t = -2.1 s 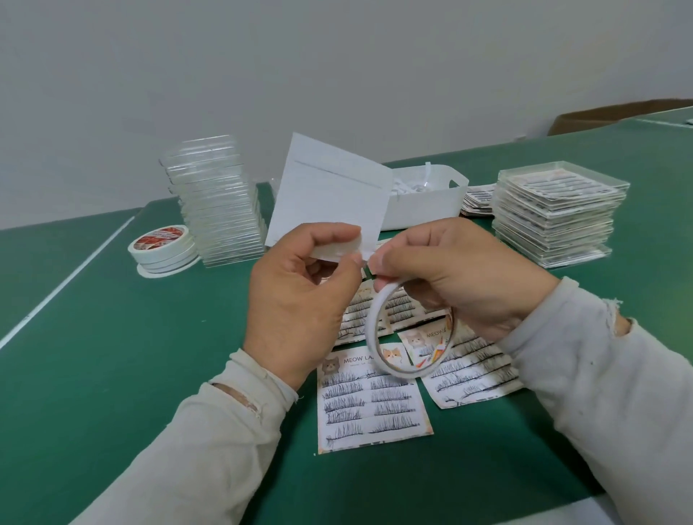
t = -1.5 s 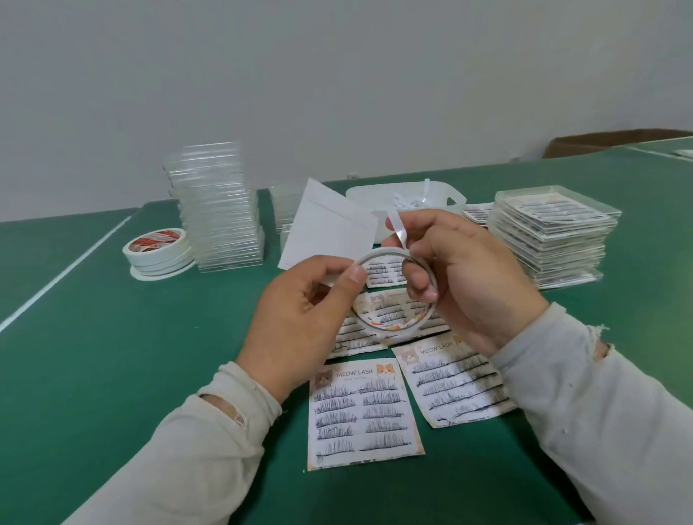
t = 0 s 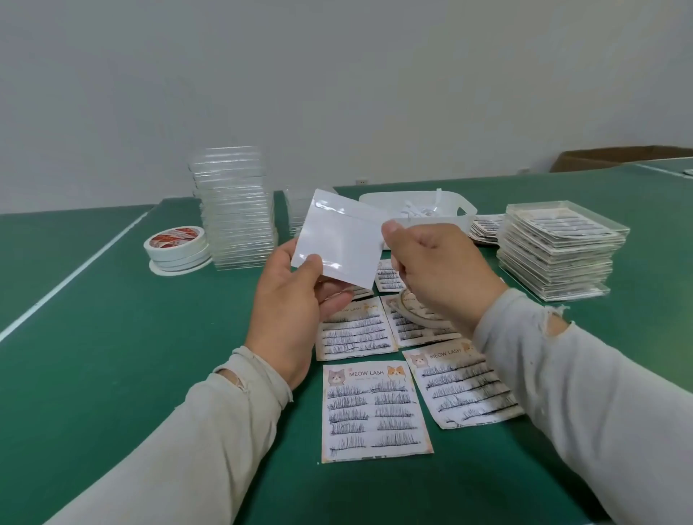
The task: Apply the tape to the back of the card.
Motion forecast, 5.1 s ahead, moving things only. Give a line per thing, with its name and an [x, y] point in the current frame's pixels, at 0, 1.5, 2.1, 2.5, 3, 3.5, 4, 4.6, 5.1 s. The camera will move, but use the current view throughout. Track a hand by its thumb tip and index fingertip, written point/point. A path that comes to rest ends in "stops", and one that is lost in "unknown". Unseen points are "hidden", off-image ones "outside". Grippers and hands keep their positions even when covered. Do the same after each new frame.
Meow Lash eyelash card with white back: [340, 239] [363, 281] [371, 289] [375, 280] [381, 283] [380, 283] [381, 281] [379, 282] [375, 299]
left hand: [314, 255]/[316, 234] [338, 258]/[340, 280] [324, 260]/[344, 282] [337, 264]/[340, 256] [345, 266]/[342, 253] [342, 264]/[336, 259] [340, 264]/[332, 257] [336, 263]/[335, 264] [341, 256]/[344, 266]
right hand: [386, 218]/[398, 268] [370, 259]/[369, 265] [362, 267]/[357, 264] [368, 265]/[361, 257] [366, 268]/[364, 257] [364, 268]/[364, 259] [365, 265]/[366, 256] [362, 266]/[366, 258] [358, 272]/[354, 259]

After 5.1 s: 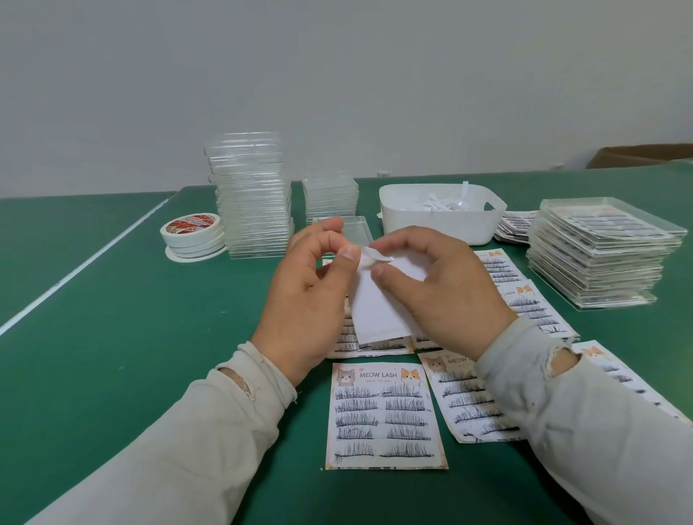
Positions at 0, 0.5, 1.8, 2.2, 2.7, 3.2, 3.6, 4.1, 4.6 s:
Meow Lash eyelash card with white back: [390, 296] [386, 277] [360, 239] [374, 240] [398, 233] [400, 230] [398, 228] [394, 227] [409, 220]
white tape backing strip: [374, 255] [420, 229] hidden hidden hidden hidden hidden hidden hidden
left hand: [355, 247]/[358, 258] [359, 276]/[365, 292] [321, 248]/[343, 237] [336, 254]/[357, 248] [347, 271]/[348, 249] [360, 270]/[358, 261] [357, 271]/[352, 262] [352, 264]/[354, 269] [342, 250]/[344, 258]
right hand: [373, 265]/[369, 251] [416, 226]/[406, 227] [386, 246]/[409, 279] [394, 231]/[393, 260] [391, 237]/[382, 239] [393, 236]/[385, 237] [392, 234]/[382, 235] [388, 233]/[380, 234] [398, 225]/[393, 225]

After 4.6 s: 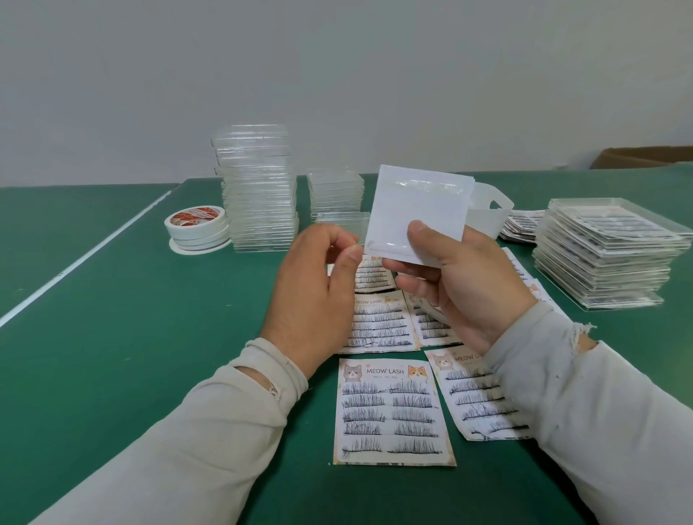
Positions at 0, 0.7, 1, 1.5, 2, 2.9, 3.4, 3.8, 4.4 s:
Meow Lash eyelash card with white back: [419, 217] [392, 224] [410, 219] [415, 220] [400, 225] [411, 222] [408, 224] stops
left hand: [351, 245]/[353, 253] [351, 262]/[337, 257] [324, 239]/[318, 244] [358, 254]/[352, 244] [347, 263]/[330, 253] [362, 254]/[368, 238] [366, 259]/[362, 256] stops
right hand: [408, 221]/[402, 221] [388, 234]/[380, 232] [403, 225]/[395, 225] [405, 224]/[399, 225] [394, 231]/[386, 230] [403, 226]/[395, 226] [401, 230]/[391, 228] stops

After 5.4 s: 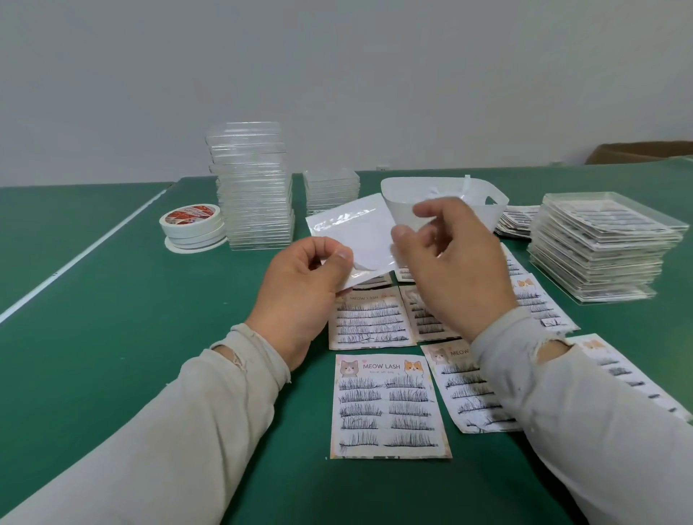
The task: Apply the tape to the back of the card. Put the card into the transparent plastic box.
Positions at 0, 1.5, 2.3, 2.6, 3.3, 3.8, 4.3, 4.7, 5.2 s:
Meow Lash eyelash card with white back: [357, 240] [310, 242] [442, 192] [446, 205] [426, 228] [388, 224] [401, 214] [406, 213] [446, 177]
transparent hinged plastic box: [342, 221] [342, 221] [342, 221] [347, 225] [402, 254] [335, 239] [342, 245] [348, 243] [358, 288]
left hand: [348, 252]/[350, 257] [285, 255]/[280, 244] [350, 219]/[360, 207] [319, 239]/[331, 234] [340, 247]/[352, 203] [289, 184]/[328, 200] [287, 195]/[330, 206] [297, 196]/[340, 206] [337, 208]/[369, 250]
right hand: [400, 223]/[409, 217] [441, 150]/[442, 156] [472, 202]/[454, 206] [467, 215]/[460, 224] [436, 241]/[400, 242] [411, 243]/[386, 243] [416, 237]/[394, 239] [417, 239]/[394, 242] [471, 202]/[458, 201]

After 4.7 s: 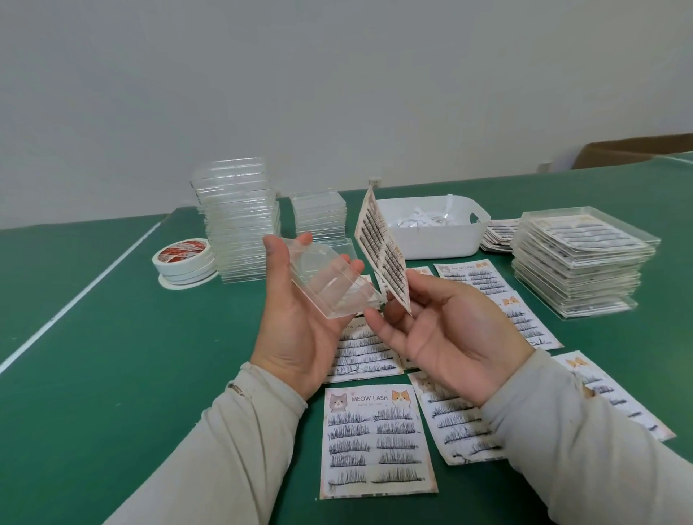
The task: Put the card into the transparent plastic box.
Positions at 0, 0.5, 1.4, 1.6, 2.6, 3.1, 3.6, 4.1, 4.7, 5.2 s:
Meow Lash eyelash card with white back: [382, 249] [418, 213] [342, 294] [342, 301] [349, 328] [329, 313] [327, 301] [562, 169] [583, 204] [597, 226]
transparent hinged plastic box: [330, 278] [343, 321] [343, 290] [342, 297] [353, 322] [331, 309] [328, 300] [560, 171] [584, 203] [601, 225]
left hand: [277, 241]/[322, 241] [316, 249]/[352, 282] [292, 248]/[367, 258] [292, 249]/[369, 264] [315, 252]/[372, 279] [273, 249]/[346, 264] [257, 239]/[333, 253] [321, 250]/[337, 252] [303, 261]/[308, 264] [297, 303]/[308, 298]
right hand: [395, 272]/[374, 277] [443, 236]/[430, 235] [379, 296]/[382, 252] [378, 303]/[378, 259] [360, 338]/[327, 318] [379, 323]/[353, 323] [375, 273]/[375, 293] [531, 198]/[577, 184] [514, 183]/[533, 203] [417, 300]/[414, 298]

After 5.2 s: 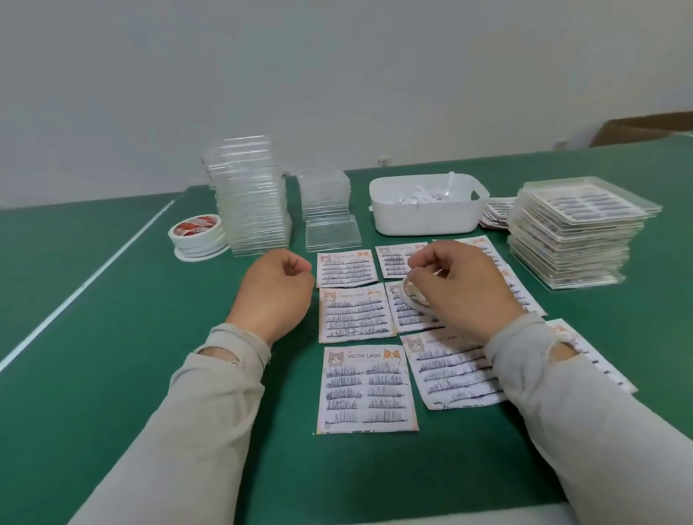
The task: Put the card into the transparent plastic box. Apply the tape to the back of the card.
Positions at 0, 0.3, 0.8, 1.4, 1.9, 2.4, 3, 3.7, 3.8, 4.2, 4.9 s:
thin roll of double-sided tape: [427, 294] [428, 292] [433, 291] hidden hidden [431, 292] [443, 261] [387, 308] [392, 309] [429, 299] [408, 307]
Meow Lash eyelash card with white back: [346, 267] [346, 267] [350, 262] [400, 240] [388, 257] [335, 241] [325, 251] [349, 267] [349, 267] [356, 269] [372, 284]
left hand: [301, 273]/[311, 268] [315, 264]/[316, 256] [330, 255]/[329, 245] [393, 251]/[394, 244] [364, 257]/[367, 249] [321, 247]/[326, 219] [306, 251]/[279, 211] [346, 249]/[353, 266] [345, 251]/[356, 264] [347, 261]/[355, 233] [373, 265]/[363, 231]
right hand: [411, 271]/[408, 269] [410, 269]/[406, 266] [419, 260]/[415, 259] [398, 245]/[374, 255] [405, 249]/[400, 260] [425, 272]/[421, 277] [437, 235]/[425, 233] [384, 269]/[370, 265] [377, 266]/[368, 272] [395, 255]/[396, 267] [365, 263]/[372, 278]

